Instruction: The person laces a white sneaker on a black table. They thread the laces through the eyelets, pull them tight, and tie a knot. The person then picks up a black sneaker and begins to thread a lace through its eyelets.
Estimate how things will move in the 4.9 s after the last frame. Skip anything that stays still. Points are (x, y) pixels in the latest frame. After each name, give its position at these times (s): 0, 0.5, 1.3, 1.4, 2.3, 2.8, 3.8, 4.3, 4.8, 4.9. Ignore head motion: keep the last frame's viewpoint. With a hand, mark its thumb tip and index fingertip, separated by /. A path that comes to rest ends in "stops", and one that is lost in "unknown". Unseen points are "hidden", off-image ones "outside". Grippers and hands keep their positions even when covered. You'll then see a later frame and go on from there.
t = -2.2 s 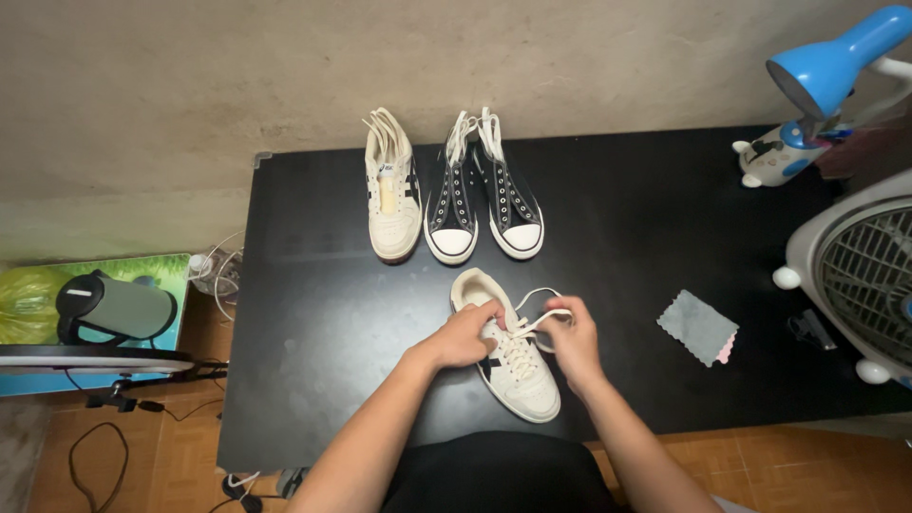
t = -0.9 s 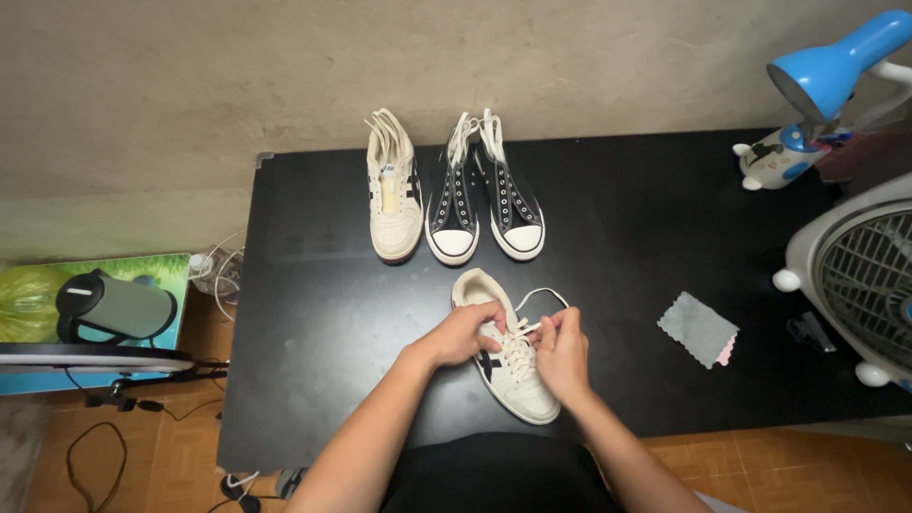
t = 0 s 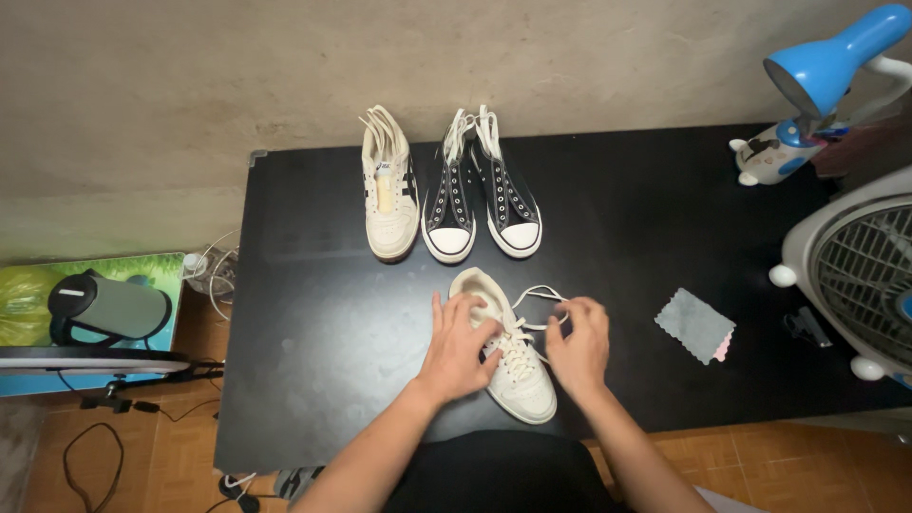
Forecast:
white shoelace: (530, 329) (521, 346) (519, 350) (517, 350) (502, 353) (503, 351) (496, 352) (478, 347) (490, 353) (486, 349)
left hand: (499, 356)/(496, 337) (502, 351)/(497, 355) (507, 357)/(493, 346) (508, 355)/(496, 350) (488, 349)/(481, 345) (492, 359)/(483, 340) (472, 350)/(477, 339) (440, 314)/(437, 313) (470, 337)/(467, 333) (458, 323)/(460, 323)
right hand: (554, 322)/(560, 312) (506, 329)/(517, 319) (518, 323)/(518, 314) (520, 325)/(519, 317) (515, 325)/(514, 329) stops

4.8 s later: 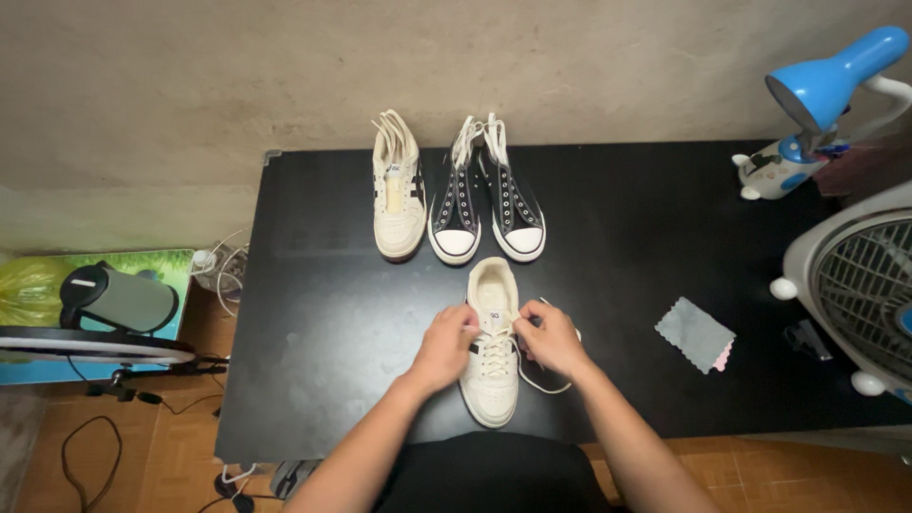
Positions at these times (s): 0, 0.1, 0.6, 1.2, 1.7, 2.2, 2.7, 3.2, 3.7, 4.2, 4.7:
white shoelace: (493, 349) (489, 345) (472, 339) (467, 346) (505, 344) (502, 346) (495, 344) (482, 340) (498, 349) (473, 334) (500, 347)
left hand: (474, 332)/(472, 329) (463, 319)/(464, 319) (409, 312)/(406, 307) (420, 303)/(412, 299) (500, 350)/(496, 334) (497, 340)/(494, 334) (488, 348)/(484, 329) (457, 316)/(465, 324) (497, 336)/(498, 330) (432, 290)/(440, 295) (495, 335)/(495, 328)
right hand: (517, 322)/(518, 328) (517, 320)/(517, 326) (521, 321)/(521, 325) (511, 326)/(522, 328) (519, 341)/(521, 337) (502, 325)/(522, 335) (518, 323)/(523, 327) stops

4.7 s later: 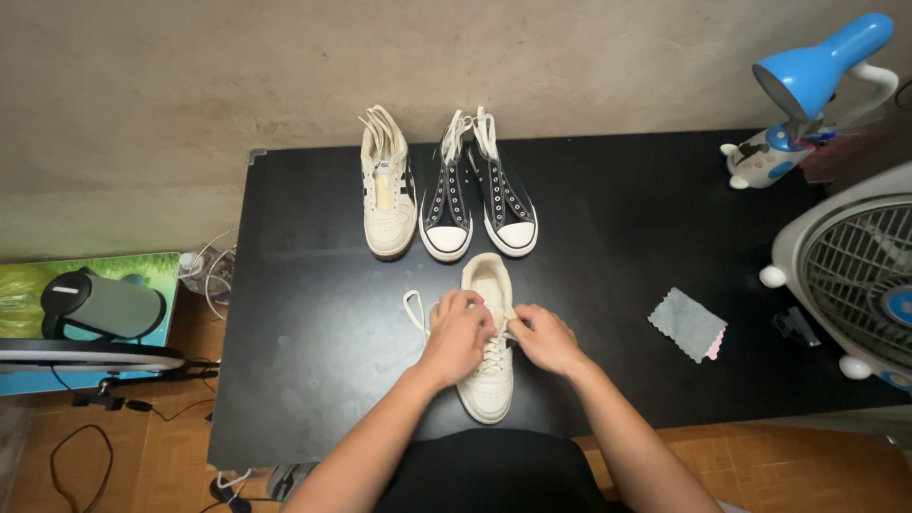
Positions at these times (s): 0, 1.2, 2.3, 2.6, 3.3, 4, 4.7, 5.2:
white shoelace: (493, 345) (474, 345) (479, 345) (490, 340) (481, 344) (487, 339) (504, 329) (487, 343)
left hand: (488, 333)/(488, 326) (444, 318)/(428, 287) (474, 337)/(478, 316) stops
right hand: (511, 322)/(512, 323) (492, 342)/(491, 335) (490, 349)/(486, 331) (511, 318)/(507, 322) (491, 336)/(493, 328) (501, 335)/(491, 321) (548, 308)/(544, 307) (495, 335)/(496, 326)

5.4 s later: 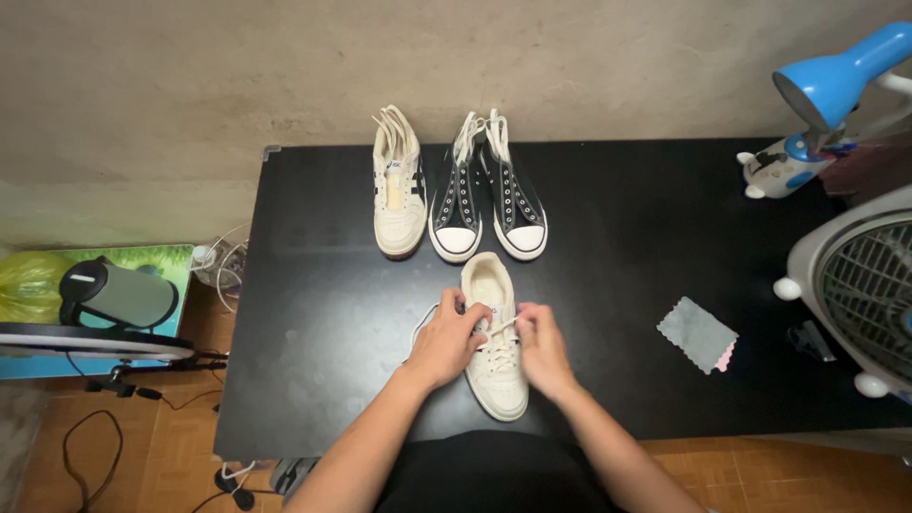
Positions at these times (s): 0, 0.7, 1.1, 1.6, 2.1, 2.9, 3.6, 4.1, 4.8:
white shoelace: (500, 338) (532, 341) (503, 347) (498, 345) (500, 339) (499, 337) (480, 325) (498, 337) (481, 330)
left hand: (485, 343)/(487, 319) (486, 346)/(492, 310) (500, 348)/(494, 335) (483, 342)/(481, 335) (499, 348)/(499, 329) (491, 338)/(490, 317) (439, 288)/(433, 284) (487, 325)/(492, 313) (474, 312)/(481, 310)
right hand: (520, 317)/(522, 314) (569, 303)/(578, 289) (498, 323)/(517, 334) (518, 318)/(521, 326) stops

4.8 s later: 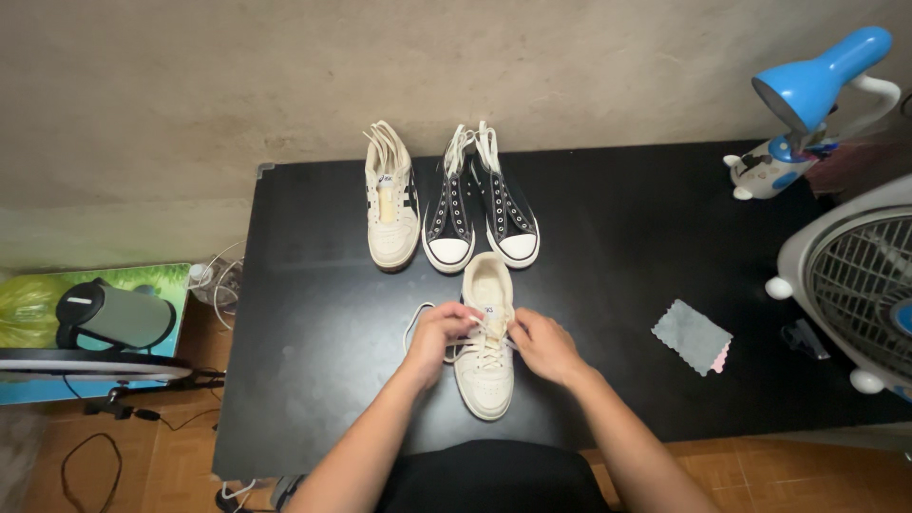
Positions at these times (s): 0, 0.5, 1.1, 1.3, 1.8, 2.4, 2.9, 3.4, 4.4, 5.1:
white shoelace: (475, 339) (491, 345) (483, 347) (471, 337) (454, 348) (479, 348) (490, 346) (481, 347) stops
left hand: (467, 321)/(474, 319) (497, 349)/(497, 328) (483, 331)/(485, 335) (454, 318)/(469, 323) (440, 306)/(438, 303) (469, 345)/(480, 307) (481, 351)/(482, 332) stops
right hand: (510, 322)/(517, 329) (509, 323)/(517, 329) (508, 324)/(515, 332) (508, 325)/(516, 331) (501, 325)/(512, 332) (486, 348)/(486, 342) (506, 338)/(505, 344) (489, 343)/(487, 336) (493, 334)/(499, 329) (485, 340)/(487, 331)

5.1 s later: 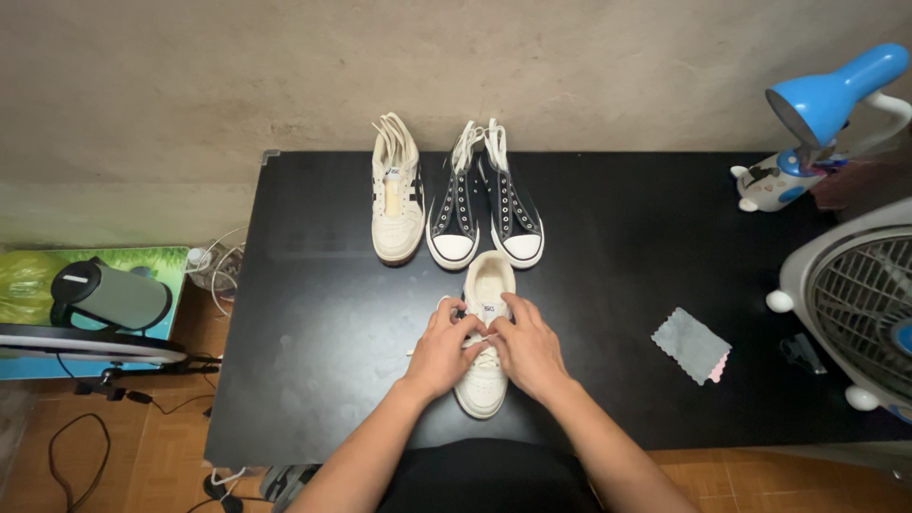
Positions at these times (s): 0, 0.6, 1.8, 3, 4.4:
white shoelace: (484, 346) (505, 333) (497, 333) (523, 323) (522, 321)
right hand: (491, 340)/(494, 330) (546, 298)/(544, 300) (524, 323)/(519, 298) (577, 291)/(571, 295) (509, 331)/(514, 338)

